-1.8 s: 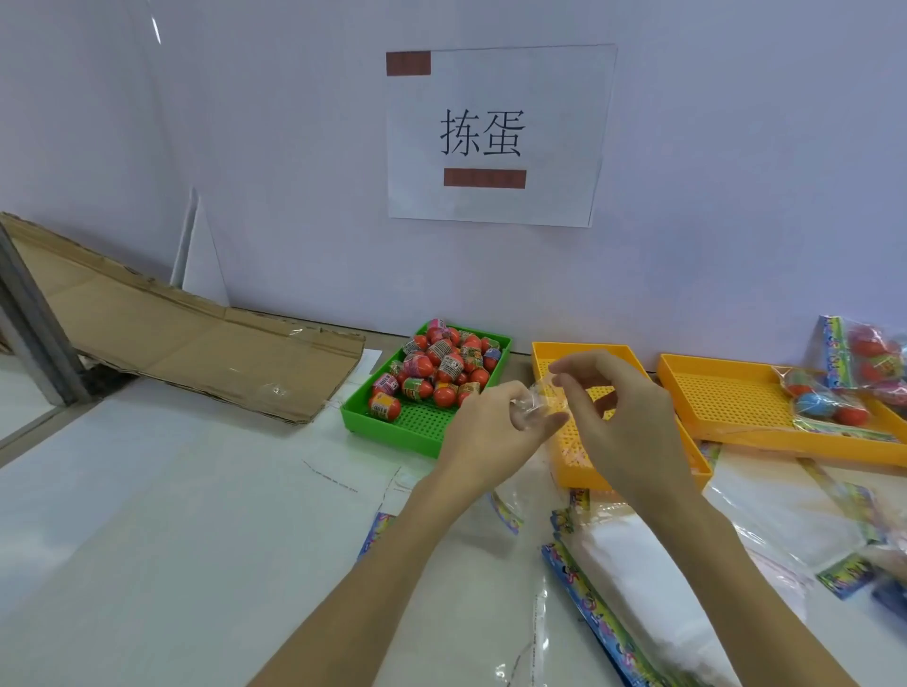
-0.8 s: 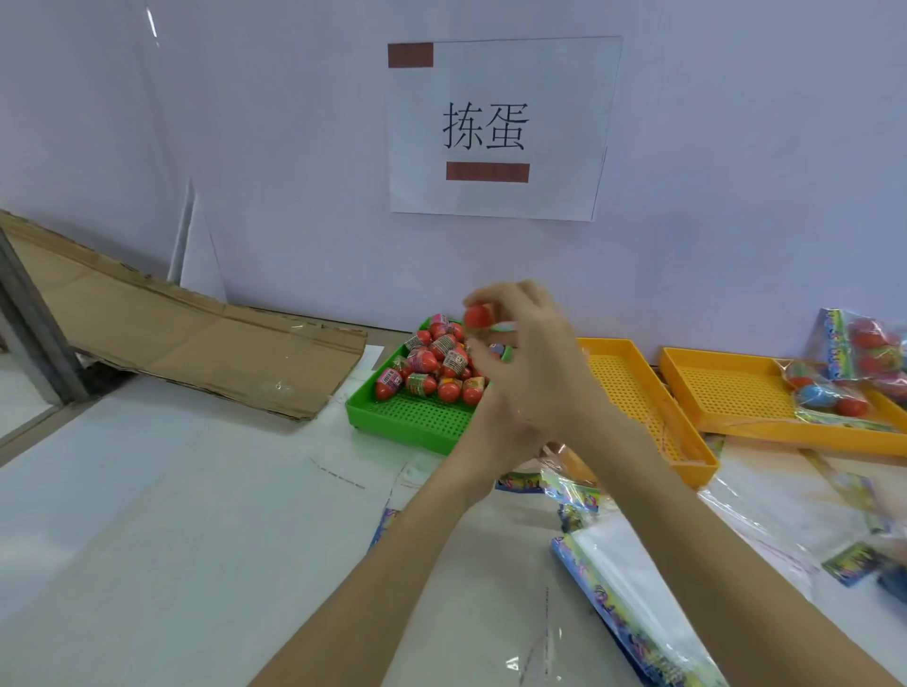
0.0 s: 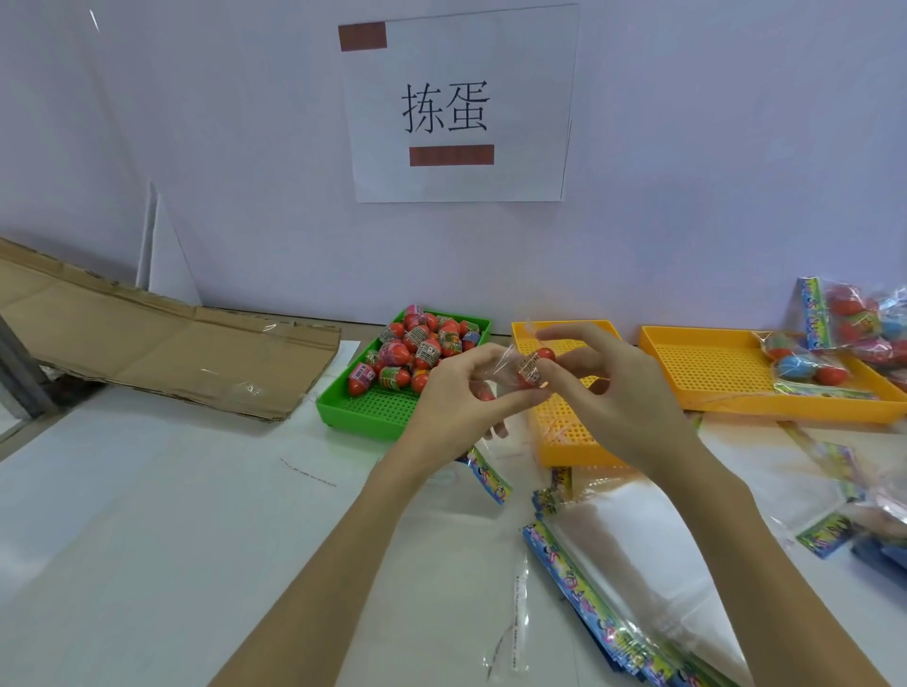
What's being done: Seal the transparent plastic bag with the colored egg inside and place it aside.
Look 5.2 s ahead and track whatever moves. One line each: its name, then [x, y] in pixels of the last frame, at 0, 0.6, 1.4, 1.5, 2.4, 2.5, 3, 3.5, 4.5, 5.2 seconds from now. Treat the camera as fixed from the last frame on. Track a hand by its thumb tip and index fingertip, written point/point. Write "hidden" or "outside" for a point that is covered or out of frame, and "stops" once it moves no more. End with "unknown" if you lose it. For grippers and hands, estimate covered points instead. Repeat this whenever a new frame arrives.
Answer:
clear plastic bag with colorful header: [496, 418] [499, 425] [495, 430] [497, 434] [494, 443] [493, 444] [489, 443] [518, 398] [529, 422] [537, 386]
red egg with yellowish wrapper: [536, 367] [525, 387] hidden hidden hidden hidden hidden hidden hidden hidden
red egg with green wrapper: hidden hidden hidden hidden hidden hidden [408, 323] [542, 324] [521, 380] hidden
left hand: [543, 390]/[532, 364] [542, 395]/[530, 372] [534, 376]/[520, 367] [537, 380]/[527, 371] [488, 424]/[490, 393] [492, 418]/[494, 389] [520, 407]/[521, 393] [559, 407]/[534, 361] [548, 384]/[548, 368] [486, 410]/[507, 403]
right hand: [539, 362]/[537, 340] [532, 369]/[514, 393] [501, 420]/[500, 370] [508, 410]/[499, 375] [429, 368]/[391, 342] [425, 367]/[403, 348] [423, 333]/[409, 312] [539, 340]/[556, 309] [533, 363]/[522, 358] [437, 378]/[416, 369]

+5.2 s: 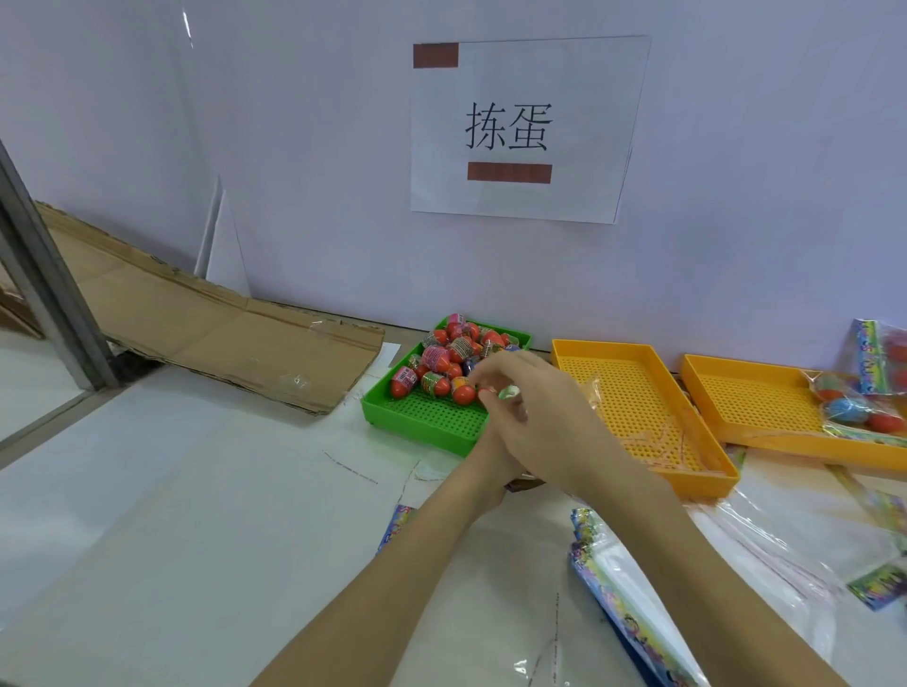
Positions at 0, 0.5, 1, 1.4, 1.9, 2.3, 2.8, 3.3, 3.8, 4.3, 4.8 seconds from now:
clear plastic bag with colorful header: [584, 404] [563, 416] [560, 427] [563, 424] stops
red egg with green wrapper: hidden hidden [550, 399] [555, 407] [567, 407] [558, 393] [555, 390] [544, 397] [552, 389] [558, 404] [561, 394]
red egg with purple wrapper: hidden hidden [612, 349] [601, 379] [597, 383] [601, 381] [594, 383] [593, 384] [592, 392] [586, 419] [588, 409]
left hand: [529, 423]/[552, 418] [540, 427]/[531, 425] [597, 407]/[576, 395] [604, 422]/[579, 388] [598, 418]/[578, 374] [584, 397]/[578, 378] [583, 389]/[576, 374] [582, 379]/[569, 377] [591, 384]/[567, 375] [551, 368]/[560, 376] [532, 354]/[553, 362]
right hand: [488, 387]/[469, 376] [440, 365]/[422, 345] [616, 354]/[612, 332] [612, 365]/[599, 357] [607, 373]/[601, 361] [609, 364]/[598, 360] [599, 377]/[598, 358] [585, 393]/[577, 380] [588, 398]/[577, 378] [582, 386]/[581, 388] [591, 380]/[604, 369]

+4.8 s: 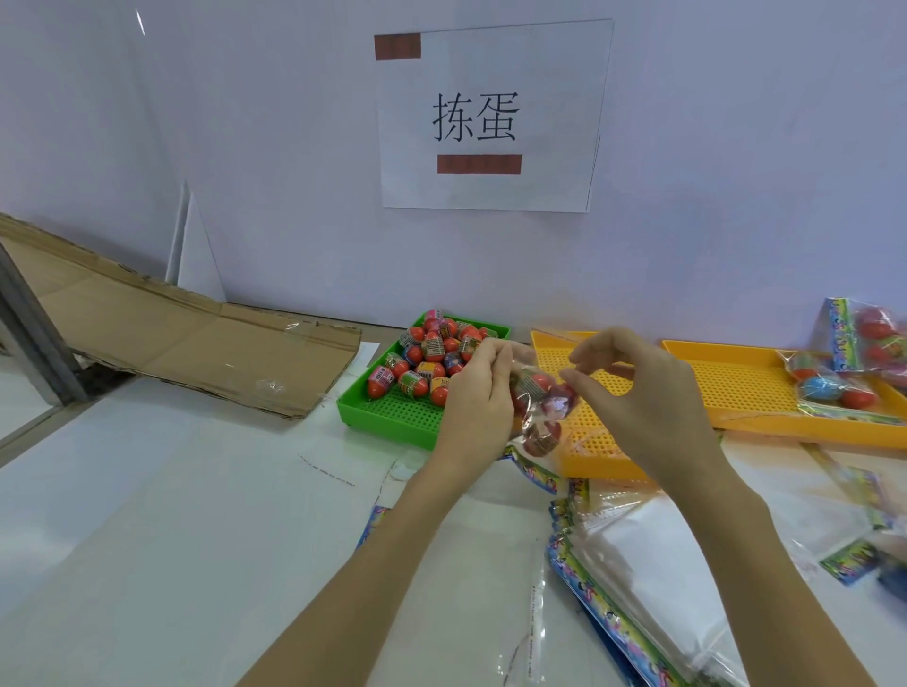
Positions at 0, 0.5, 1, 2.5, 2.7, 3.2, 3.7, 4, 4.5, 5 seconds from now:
clear plastic bag with colorful header: [539, 415] [537, 411] [548, 437] [543, 471] [541, 469] [543, 471] [522, 472] [504, 446] [499, 445] [494, 431]
red egg with green wrapper: [533, 387] [528, 388] [543, 416] hidden hidden hidden hidden [503, 422] [492, 428] [487, 417]
red egg with purple wrapper: [560, 401] [561, 392] [571, 430] [557, 459] [554, 459] [555, 463] [541, 469] [527, 439] [522, 437] [513, 422]
thin clear adhesive backing strip: hidden hidden hidden hidden hidden hidden [554, 398] [566, 380] [553, 377] [587, 385]
left hand: [503, 348]/[524, 355] [508, 350]/[508, 358] [528, 370]/[527, 385] [551, 385]/[560, 391] [545, 383]/[554, 391] [551, 387]/[552, 400] [543, 390]/[546, 401] [514, 361]/[517, 370] [504, 362]/[506, 378] [478, 357]/[482, 365]
right hand: [560, 372]/[573, 360] [571, 356]/[563, 365] [593, 360]/[607, 337] [564, 379]/[561, 383] [560, 378]/[552, 382] [560, 384]/[556, 388] [563, 395]/[568, 399] [603, 368]/[598, 375] [578, 360]/[581, 361] [629, 393]/[631, 390]

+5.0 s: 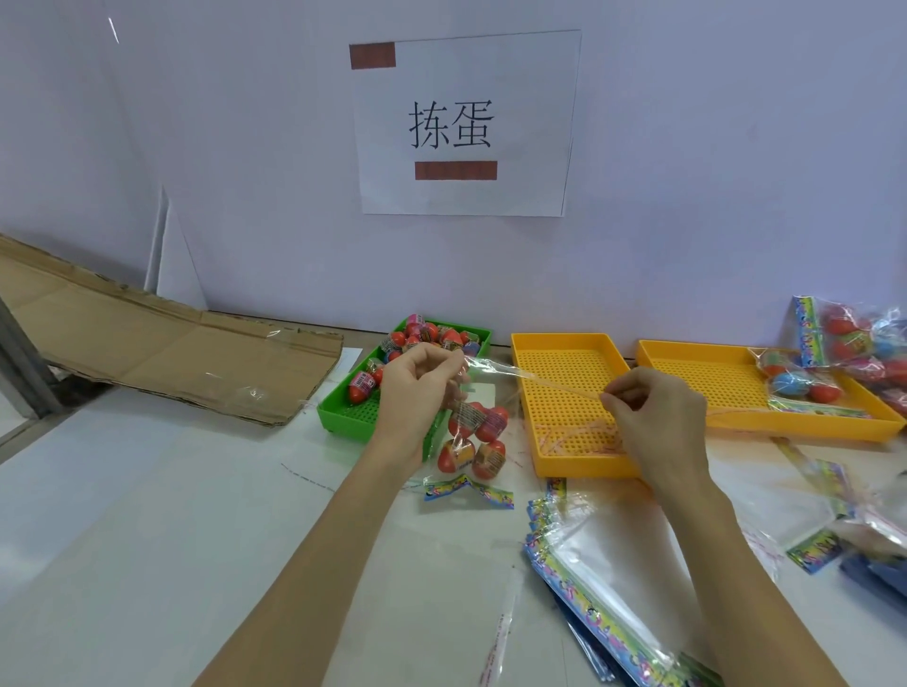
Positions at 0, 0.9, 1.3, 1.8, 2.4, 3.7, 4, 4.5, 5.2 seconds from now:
clear plastic bag with colorful header: [473, 433] [471, 412] [481, 421] [508, 420] [511, 421] [517, 418] [513, 414] [510, 417] [519, 419]
red egg with green wrapper: [466, 419] [470, 411] [471, 407] [499, 400] [496, 398] [504, 395] [499, 390] [496, 395] [498, 397]
red egg with purple wrapper: [492, 424] [485, 395] [502, 409] [531, 400] [530, 404] [538, 397] [532, 395] stops
thin clear adhesive backing strip: [564, 385] [630, 403] hidden hidden hidden hidden hidden hidden hidden
left hand: [456, 360]/[461, 368] [459, 345]/[467, 352] [464, 341]/[473, 344] [489, 373]/[494, 367] [478, 365]/[480, 362] [470, 366]/[487, 355] [482, 361]/[487, 353] [480, 362]/[479, 346] [490, 370]/[488, 376]
right hand: [604, 392]/[607, 389] [652, 371]/[643, 368] [509, 378]/[500, 367] [554, 371]/[531, 369] [558, 370]/[551, 376] [574, 370]/[564, 367] [573, 359]/[557, 366] [557, 368]/[557, 357] [565, 356]/[558, 341]

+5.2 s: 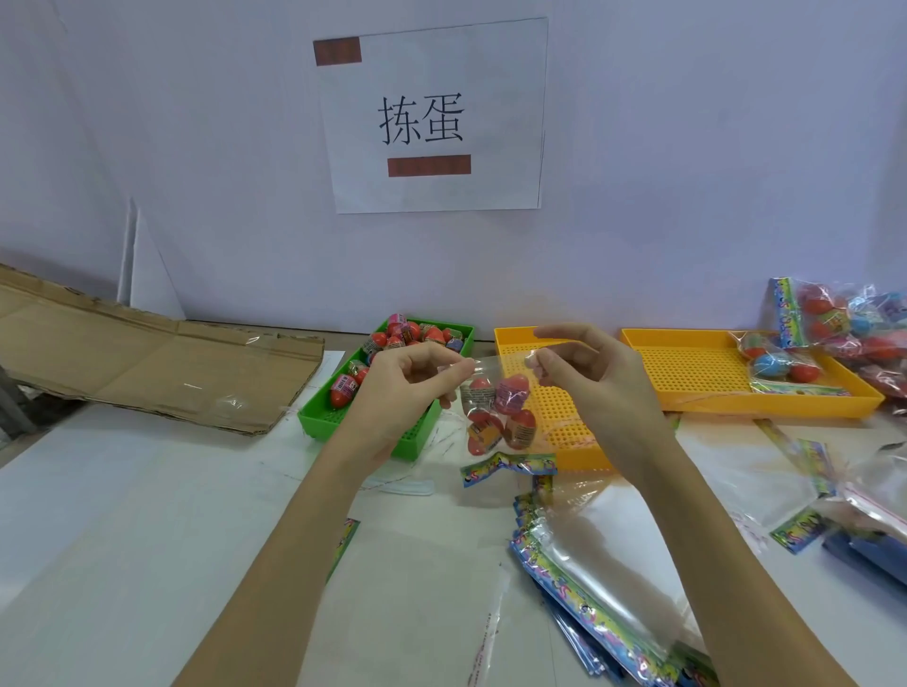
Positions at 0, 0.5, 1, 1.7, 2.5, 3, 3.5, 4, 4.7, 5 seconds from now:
clear plastic bag with colorful header: [500, 415] [492, 441] [480, 398] [485, 429] [464, 408] [483, 443] [480, 408] [490, 377] [494, 375] [492, 391]
red egg with green wrapper: [479, 394] hidden hidden hidden hidden [487, 410] [509, 393] [514, 364] [508, 399] [512, 416]
red egg with purple wrapper: [512, 394] [488, 419] [469, 384] [482, 412] [487, 397] [506, 439] [501, 425] [508, 392] [517, 366] [511, 379]
left hand: [469, 367]/[468, 373] [481, 365]/[486, 366] [444, 341]/[453, 350] [462, 341]/[457, 357] [457, 351]/[465, 354] [496, 375]/[500, 375] [478, 372]/[476, 362] [455, 337]/[455, 330] [488, 366]/[476, 355] [461, 337]/[467, 366]
right hand: [543, 350]/[537, 334] [484, 390]/[479, 389] [522, 359]/[516, 371] [492, 387]/[491, 392] [524, 360]/[513, 359] [499, 372]/[496, 388] [525, 352]/[525, 384] [549, 332]/[535, 348] [537, 340]/[524, 362] [534, 348]/[523, 370]

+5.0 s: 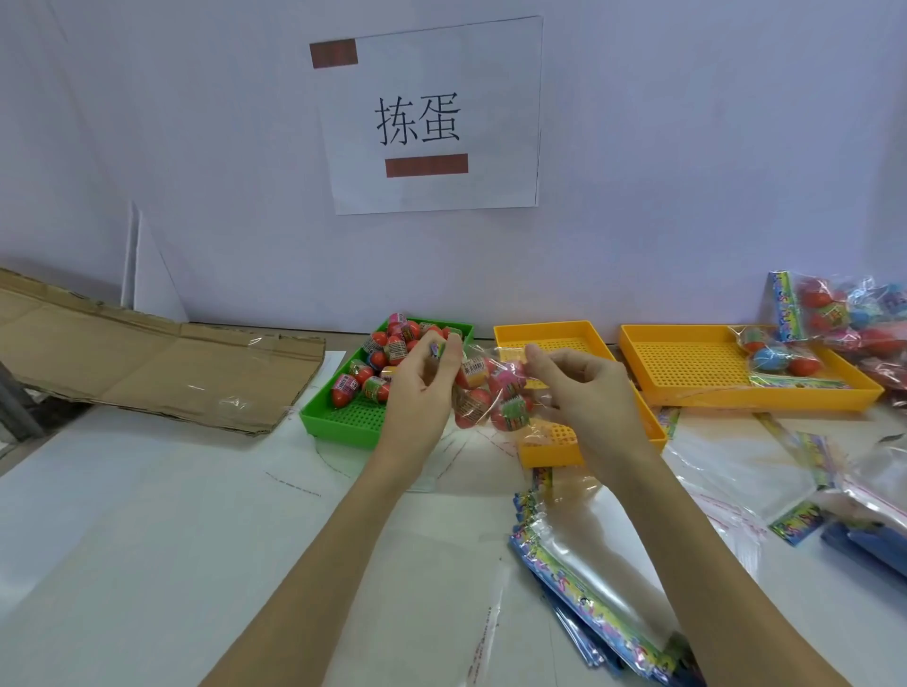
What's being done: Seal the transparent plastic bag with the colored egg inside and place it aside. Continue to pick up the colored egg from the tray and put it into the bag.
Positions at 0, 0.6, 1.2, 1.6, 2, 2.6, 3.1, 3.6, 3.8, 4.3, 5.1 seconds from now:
clear plastic bag with colorful header: [490, 388] [504, 387] [503, 401] [503, 400] [482, 384] [470, 360] [519, 353] [514, 398] [716, 235] [798, 360] [798, 360]
red egg with green wrapper: [510, 412] [528, 407] [528, 392] [528, 382] [492, 354] [453, 340] [501, 370] [493, 426] [735, 196] [845, 374] [845, 374]
red egg with purple wrapper: [509, 375] [521, 373] [494, 396] [493, 383] [466, 372] [449, 370] [531, 382] [527, 426] [693, 221] [830, 348] [830, 348]
empty clear bag with colorful header: hidden hidden hidden hidden hidden hidden hidden [615, 563] [615, 563] [641, 554] [527, 369]
left hand: [459, 335]/[465, 363] [451, 330]/[455, 374] [492, 357]/[491, 366] [484, 344]/[480, 375] [434, 338]/[442, 349] [426, 351]/[429, 351] [483, 363]/[487, 361] [485, 355]/[490, 360] [481, 352]/[482, 362] [619, 559]/[632, 510] [456, 326]/[503, 356]
right hand: [531, 345]/[521, 366] [550, 335]/[542, 367] [546, 322]/[517, 359] [547, 335]/[532, 362] [499, 362]/[495, 356] [516, 372]/[514, 384] [534, 337]/[514, 345] [534, 358]/[523, 384] [685, 293]/[627, 311] [618, 332]/[596, 329] [534, 361]/[530, 376]

